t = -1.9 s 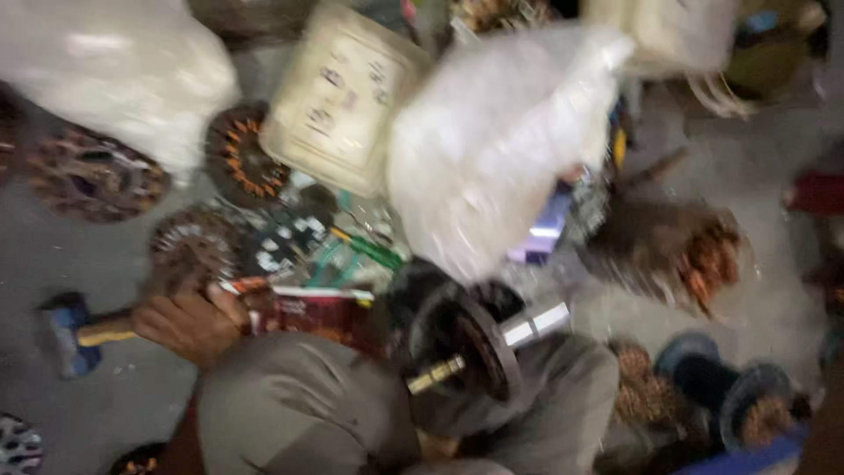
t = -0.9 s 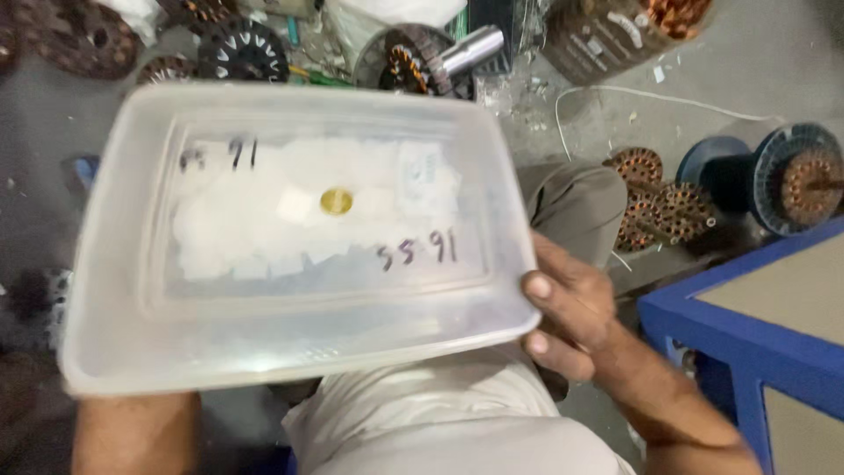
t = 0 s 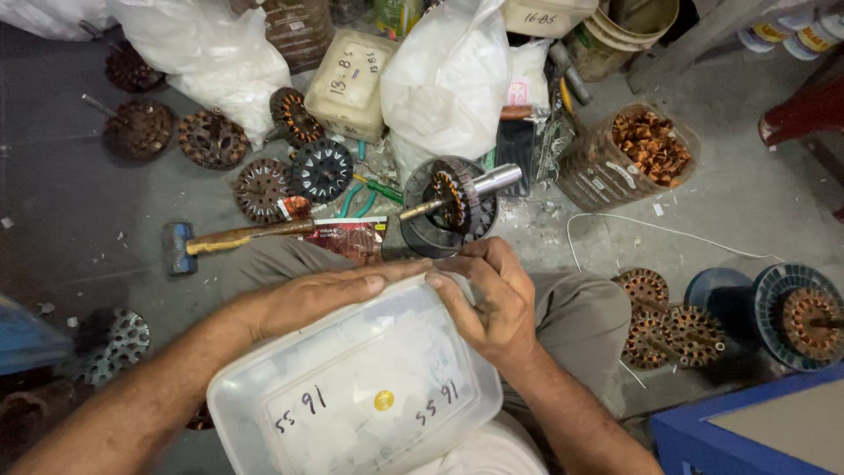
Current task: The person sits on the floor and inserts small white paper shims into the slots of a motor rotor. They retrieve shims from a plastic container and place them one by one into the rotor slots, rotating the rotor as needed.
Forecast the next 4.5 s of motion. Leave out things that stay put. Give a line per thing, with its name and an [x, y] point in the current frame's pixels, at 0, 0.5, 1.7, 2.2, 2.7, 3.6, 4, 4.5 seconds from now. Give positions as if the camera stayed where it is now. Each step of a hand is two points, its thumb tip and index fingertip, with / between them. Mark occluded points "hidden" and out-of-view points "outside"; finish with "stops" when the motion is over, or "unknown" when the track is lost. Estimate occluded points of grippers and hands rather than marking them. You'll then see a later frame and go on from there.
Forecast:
clear plastic container of paper shims: [356, 389] [358, 394] [365, 413] [364, 417] [361, 416] [324, 400] [337, 389] [355, 402]
clear plastic lid marked 16 SS: [359, 393] [360, 401] [370, 419] [368, 424] [366, 423] [333, 406] [343, 395] [359, 403]
left hand: [382, 285]/[419, 273] [391, 294]/[430, 283] [405, 301]/[422, 320] [403, 312]/[412, 326] [400, 314]/[413, 325] [346, 290]/[396, 281] [353, 284]/[395, 274] [380, 286]/[410, 278]
right hand: [437, 280]/[449, 263] [433, 255]/[465, 274] [397, 270]/[435, 286] [388, 287]/[416, 291] [382, 292]/[397, 282] [399, 353]/[405, 324] [429, 305]/[431, 264] [397, 310]/[402, 286]

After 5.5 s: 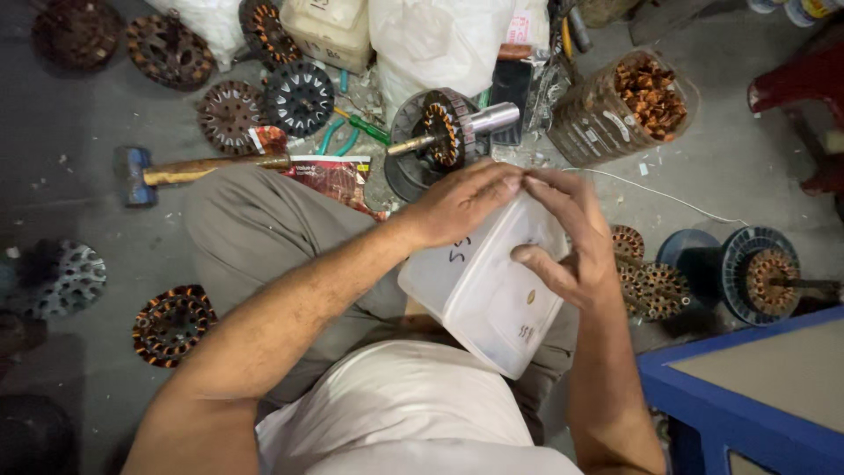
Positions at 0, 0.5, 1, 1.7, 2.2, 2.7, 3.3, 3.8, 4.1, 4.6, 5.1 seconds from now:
clear plastic container of paper shims: [485, 274] [487, 265] [467, 286] [462, 276] [243, 127] [62, 79] [104, 158] [108, 164] [118, 175] stops
clear plastic lid marked 16 SS: [517, 284] [499, 273] [480, 299] [507, 325] [701, 266] [678, 99] stops
left hand: [529, 177]/[538, 167] [498, 117]/[524, 161] [549, 153]/[536, 192] [526, 254]/[534, 215] [155, 116]/[115, 90] outside outside/[14, 211] [108, 194]/[36, 165] [159, 165]/[148, 152] [147, 151]/[133, 149] [328, 166]/[331, 163]
right hand: [508, 253]/[536, 187] [558, 209]/[605, 190] [515, 211]/[536, 200] [516, 307]/[560, 275] [755, 292]/[797, 276] [623, 112]/[645, 110] [598, 144]/[606, 145] [597, 155]/[602, 150] [595, 160]/[602, 161] [565, 174]/[578, 165] [481, 131]/[478, 129]

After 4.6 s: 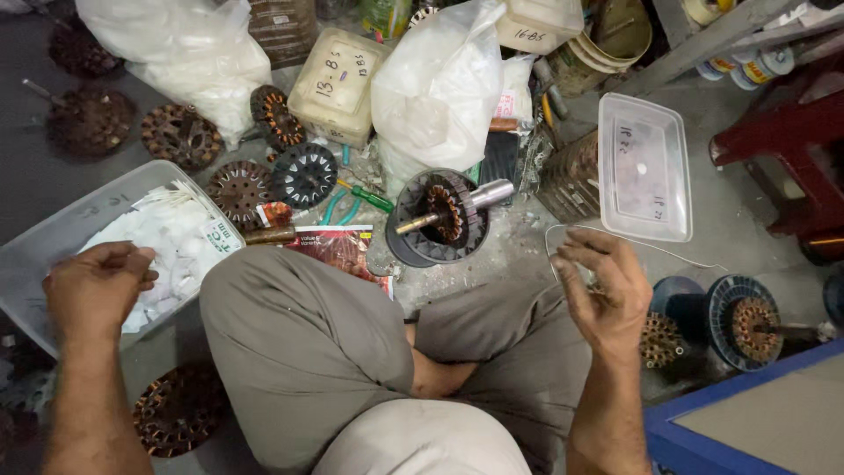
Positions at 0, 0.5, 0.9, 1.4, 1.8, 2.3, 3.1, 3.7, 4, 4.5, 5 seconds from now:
motor rotor with steel shaft: [450, 211] [452, 214] [446, 262] stops
dark plastic spool stand: [437, 222] [438, 226] [440, 267] stops
small white paper shim: hidden [339, 248] [432, 293] [455, 345] [442, 346] [462, 334] [477, 289] [461, 326] [459, 324] [465, 266] [466, 264]
small white paper shim: hidden hidden hidden hidden [424, 352] [431, 333] hidden hidden hidden hidden hidden
left hand: [154, 239]/[140, 236] [334, 252]/[336, 248] [424, 303]/[431, 299] [451, 345]/[456, 338] [426, 313]/[448, 332] [456, 342]/[453, 335] [449, 298]/[443, 292] [461, 327]/[451, 328] [452, 319]/[443, 316] [444, 282]/[444, 256] [446, 284]/[450, 259]
right hand: [555, 257]/[566, 250] [474, 212]/[470, 207] [457, 279]/[464, 283] [469, 350]/[470, 339] [462, 356]/[461, 340] [474, 342]/[470, 331] [477, 307]/[483, 279] [469, 325]/[468, 317] [468, 341]/[470, 315] [473, 274]/[473, 264] [472, 277]/[474, 252]

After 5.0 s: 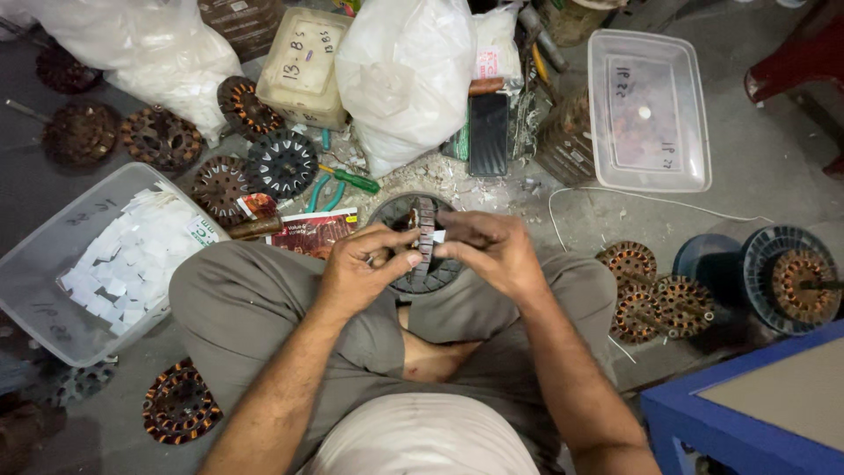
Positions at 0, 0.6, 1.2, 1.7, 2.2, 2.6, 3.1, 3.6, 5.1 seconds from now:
small white paper shim: hidden hidden hidden hidden [386, 320] [392, 318] [424, 322] [439, 324] [437, 252]
small white paper shim: hidden hidden hidden hidden hidden hidden [400, 348] [389, 332] hidden
left hand: [416, 259]/[418, 232] [416, 245]/[416, 228] [412, 244]/[413, 234] [409, 247]/[410, 236] [356, 270]/[399, 266] [364, 280]/[400, 265] [418, 309]/[432, 313] [428, 327]/[430, 314] [415, 271]/[412, 246]
right hand: [443, 250]/[444, 222] [440, 243]/[442, 236] [438, 250]/[440, 236] [443, 253]/[442, 233] [385, 340]/[381, 311] [403, 337]/[398, 311] [440, 328]/[436, 313] [452, 333]/[451, 316] [442, 266]/[447, 236]

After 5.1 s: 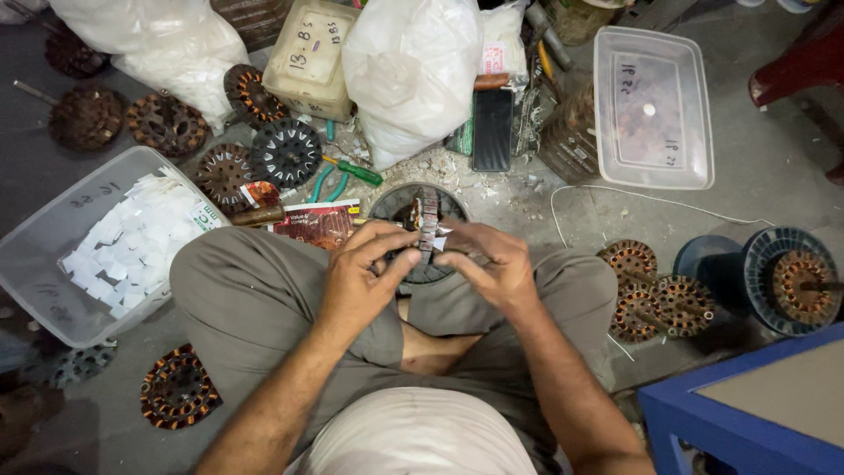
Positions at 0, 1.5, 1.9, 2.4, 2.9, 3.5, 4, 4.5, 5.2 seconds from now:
small white paper shim: hidden hidden hidden hidden [404, 302] [433, 305] [441, 320] [441, 297] [429, 232]
left hand: [418, 259]/[415, 234] [394, 232]/[392, 216] [386, 236]/[388, 203] [378, 220]/[366, 193] [425, 303]/[410, 243] [428, 310]/[431, 297] [436, 322]/[436, 310] [430, 297]/[430, 290] [418, 253]/[417, 227]
right hand: [444, 256]/[450, 226] [441, 252]/[449, 217] [439, 251]/[445, 216] [443, 255]/[448, 216] [415, 322]/[421, 299] [448, 325]/[450, 309] [454, 321]/[456, 314] [448, 309]/[447, 285] [443, 238]/[443, 225]

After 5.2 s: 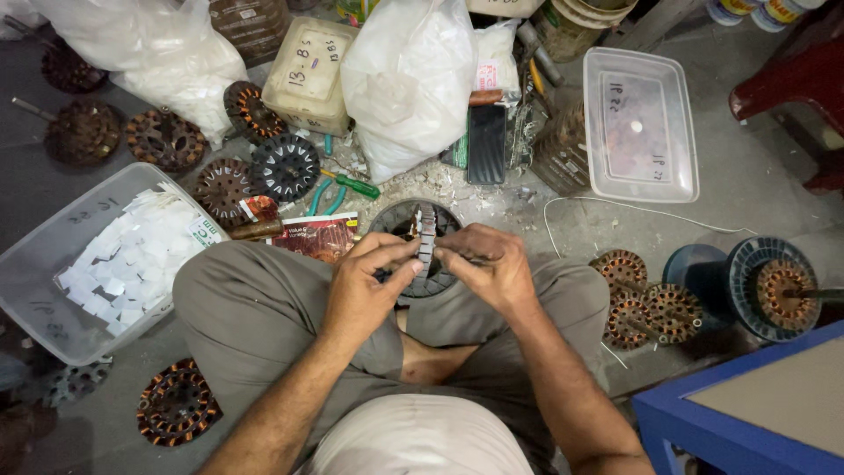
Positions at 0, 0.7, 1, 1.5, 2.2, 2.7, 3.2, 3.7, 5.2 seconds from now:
small white paper shim: hidden hidden hidden hidden hidden [111, 246] [211, 239] [401, 292] [431, 328]
left hand: [419, 268]/[418, 242] [415, 253]/[416, 236] [414, 252]/[414, 241] [415, 252]/[414, 242] [148, 235]/[134, 213] [127, 218]/[119, 211] [204, 246]/[199, 219] [383, 297]/[398, 282] [426, 323]/[421, 318]
right hand: [443, 253]/[443, 240] [440, 253]/[440, 243] [439, 257]/[439, 246] [438, 257]/[438, 245] [478, 273]/[476, 256] [470, 277]/[468, 260] [436, 295]/[433, 273] [422, 305]/[421, 292] [442, 343]/[439, 316]

